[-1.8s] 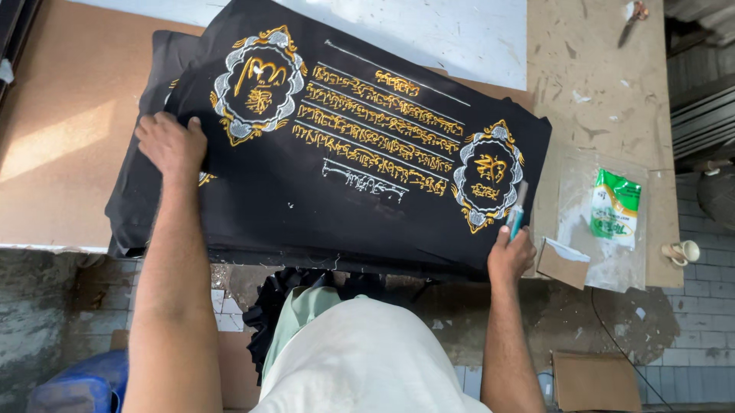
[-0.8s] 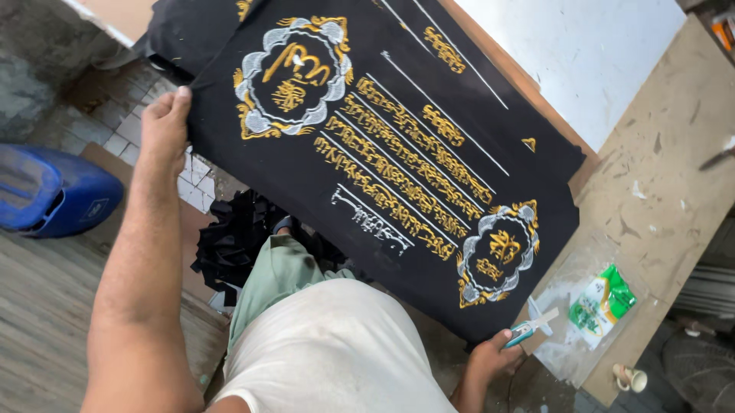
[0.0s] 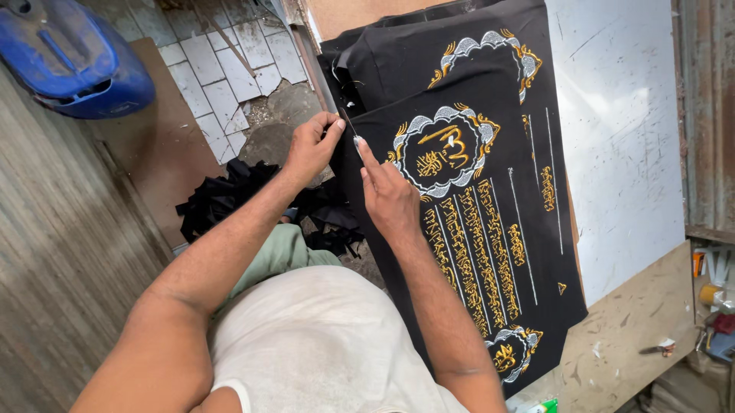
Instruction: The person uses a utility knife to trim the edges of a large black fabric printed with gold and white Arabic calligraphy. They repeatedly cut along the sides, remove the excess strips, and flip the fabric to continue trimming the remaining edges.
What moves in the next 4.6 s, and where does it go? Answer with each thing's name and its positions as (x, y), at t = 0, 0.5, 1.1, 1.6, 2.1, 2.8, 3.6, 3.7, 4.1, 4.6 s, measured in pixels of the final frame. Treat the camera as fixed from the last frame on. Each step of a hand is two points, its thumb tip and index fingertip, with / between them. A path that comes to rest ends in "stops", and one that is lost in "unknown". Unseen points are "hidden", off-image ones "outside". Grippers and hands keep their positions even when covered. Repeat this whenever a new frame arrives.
teal utility knife: (359, 145) (344, 126) (371, 202) (423, 364) outside outside (373, 282) (369, 279) (366, 271) (385, 359)
black calligraphy fabric panel: (465, 247) (467, 246) (464, 246) (464, 246) (464, 246) (510, 273) (518, 281) (518, 280) (515, 279) (521, 304)
long black fabric strip: hidden hidden (339, 189) (354, 282) (365, 355) hidden hidden hidden hidden hidden
left hand: (341, 122)/(340, 126) (339, 123)/(334, 122) (280, 117)/(279, 122) unknown
right hand: (364, 173)/(361, 141) (354, 157)/(346, 125) (382, 237)/(375, 207) (430, 395)/(426, 370) outside outside (372, 305)/(376, 282) (368, 303)/(371, 280) (367, 296)/(365, 271) (390, 384)/(387, 361)

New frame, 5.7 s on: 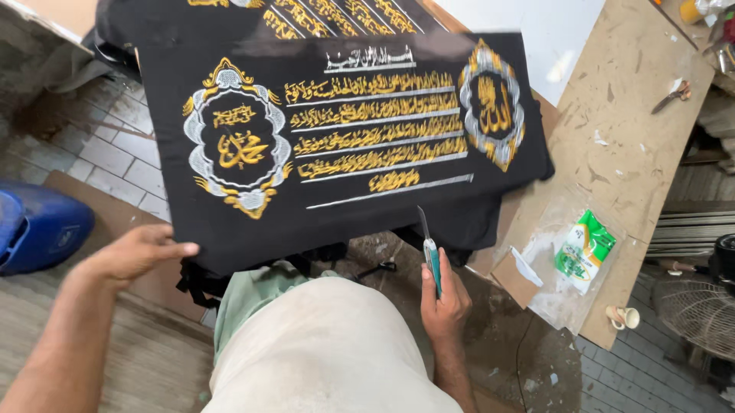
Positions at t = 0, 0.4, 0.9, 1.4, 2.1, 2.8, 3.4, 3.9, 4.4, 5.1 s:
teal utility knife: (432, 259) (400, 189) (363, 150) (152, 93) (143, 92) (234, 158) (463, 318) (546, 383) outside (389, 258)
black calligraphy fabric panel: (373, 128) (336, 128) (361, 139) (372, 137) (382, 137) (394, 154) (394, 154) (394, 154) (444, 159) (433, 113)
long black fabric strip: hidden hidden hidden hidden hidden (201, 157) (207, 247) (212, 321) hidden hidden
left hand: (193, 247)/(194, 236) (105, 107)/(115, 107) (165, 94)/(173, 101) (159, 97)/(164, 101) (144, 94)/(151, 102) (106, 117)/(110, 128) unknown
right hand: (425, 268)/(440, 249) (394, 199)/(409, 184) (351, 160)/(363, 141) (180, 116)/(147, 87) (170, 115)/(140, 91) (258, 177)/(235, 158) (484, 337)/(466, 320) (542, 392)/(552, 373) outside/(587, 407) (388, 270)/(392, 246)

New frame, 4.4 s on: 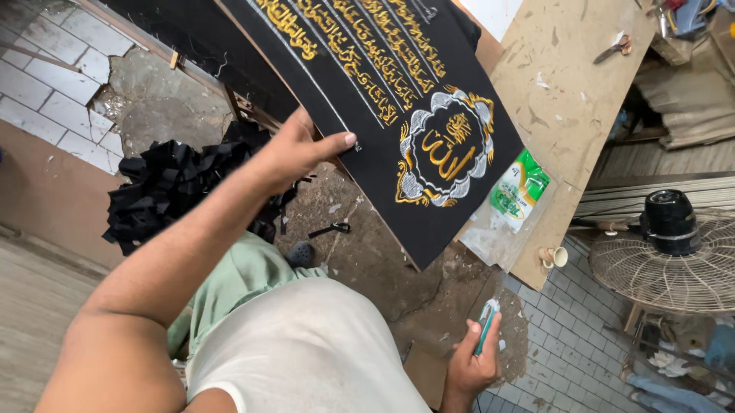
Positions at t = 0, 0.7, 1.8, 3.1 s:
teal utility knife: (486, 321) (288, 134) (130, 62) (383, 196)
black calligraphy fabric panel: (367, 57) (364, 16) (343, 1) outside
left hand: (350, 138)/(348, 103) (161, 72)/(168, 77) (137, 68)/(138, 75) (185, 26)/(196, 24)
right hand: (476, 325)/(497, 313) (286, 148)/(290, 120) (161, 87)/(130, 58) (380, 213)/(388, 191)

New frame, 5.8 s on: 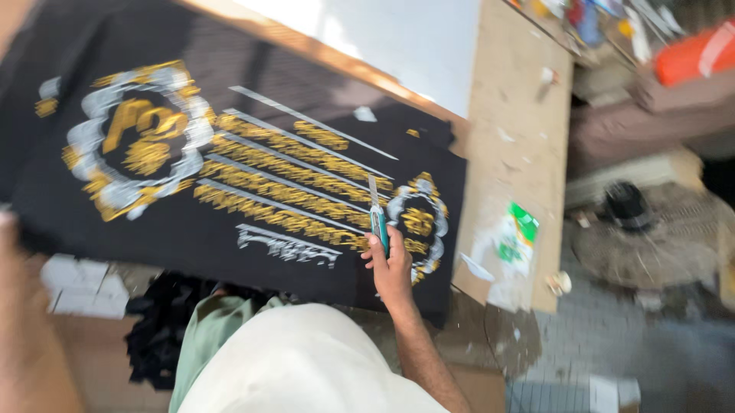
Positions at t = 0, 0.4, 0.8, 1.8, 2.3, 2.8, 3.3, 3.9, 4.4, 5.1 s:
teal utility knife: (379, 225) (48, 230) (11, 238) (128, 257) (377, 305) (510, 341) (494, 364) (331, 327) (214, 334) (332, 351)
black calligraphy fabric panel: (281, 172) (299, 172) (306, 171) (314, 177) (314, 177) (314, 177) (346, 188) (366, 160) (353, 163) (364, 178)
long black fabric strip: hidden hidden hidden (92, 268) (203, 342) (290, 399) hidden hidden hidden hidden
left hand: (7, 210)/(15, 218) outside/(10, 220) outside/(2, 228) outside unknown
right hand: (372, 240)/(376, 226) (82, 243)/(32, 218) (64, 249)/(1, 233) (167, 269)/(130, 252) (399, 317)/(379, 305) (513, 351)/(513, 333) (490, 371)/(499, 351) (335, 337)/(331, 315) (244, 345)/(212, 337) (357, 361)/(334, 353)

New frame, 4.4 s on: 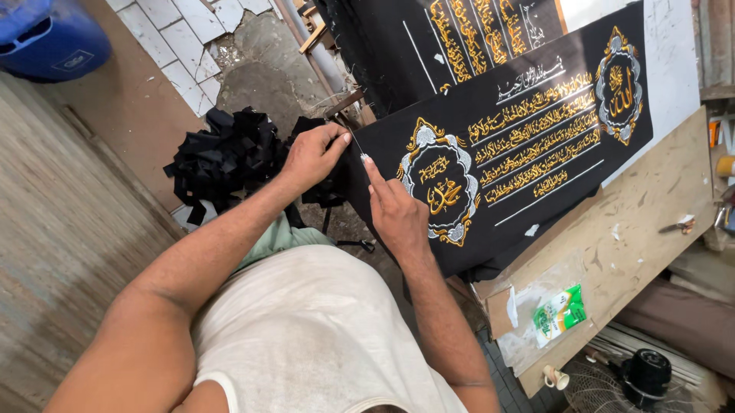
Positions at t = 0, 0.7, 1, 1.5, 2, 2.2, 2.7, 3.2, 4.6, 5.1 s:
teal utility knife: (365, 159) (405, 258) (447, 345) (472, 342) (482, 260) (484, 205) (505, 175) outside (366, 96) (449, 299)
black calligraphy fabric panel: (531, 138) (529, 156) (529, 156) (490, 171) (430, 117) (403, 106) (461, 150) (461, 147) (457, 163) (457, 163)
short black fabric strip: hidden (354, 207) (349, 236) hidden hidden hidden hidden hidden hidden hidden
left hand: (348, 136)/(346, 135) (325, 145)/(320, 144) (311, 181)/(301, 168) (416, 279)/(405, 278) (203, 69)/(198, 53) outside outside outside outside unknown
right hand: (372, 189)/(367, 158) (413, 283)/(408, 260) (448, 365)/(450, 343) (463, 354)/(478, 341) (472, 265)/(495, 257) (475, 209)/(501, 202) (490, 184)/(506, 175) (330, 12)/outside (381, 132)/(370, 98) (457, 324)/(453, 303)

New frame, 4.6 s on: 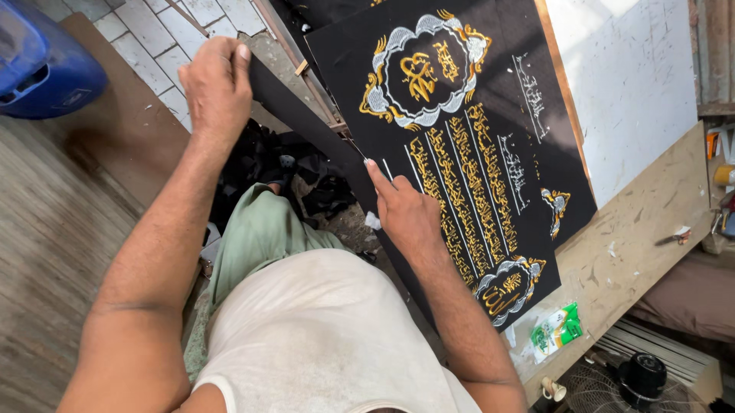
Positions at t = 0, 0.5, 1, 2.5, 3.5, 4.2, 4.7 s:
teal utility knife: (366, 162) (452, 338) outside (412, 242) (403, 271) (471, 375) (501, 339)
black calligraphy fabric panel: (465, 189) (465, 189) (465, 189) (534, 219) (533, 234) (545, 270) (612, 204)
right hand: (381, 195)/(370, 165) (459, 360)/(456, 342) outside (408, 261)/(419, 239) (411, 295)/(405, 275) (464, 389)/(478, 376) (492, 344)/(511, 338)

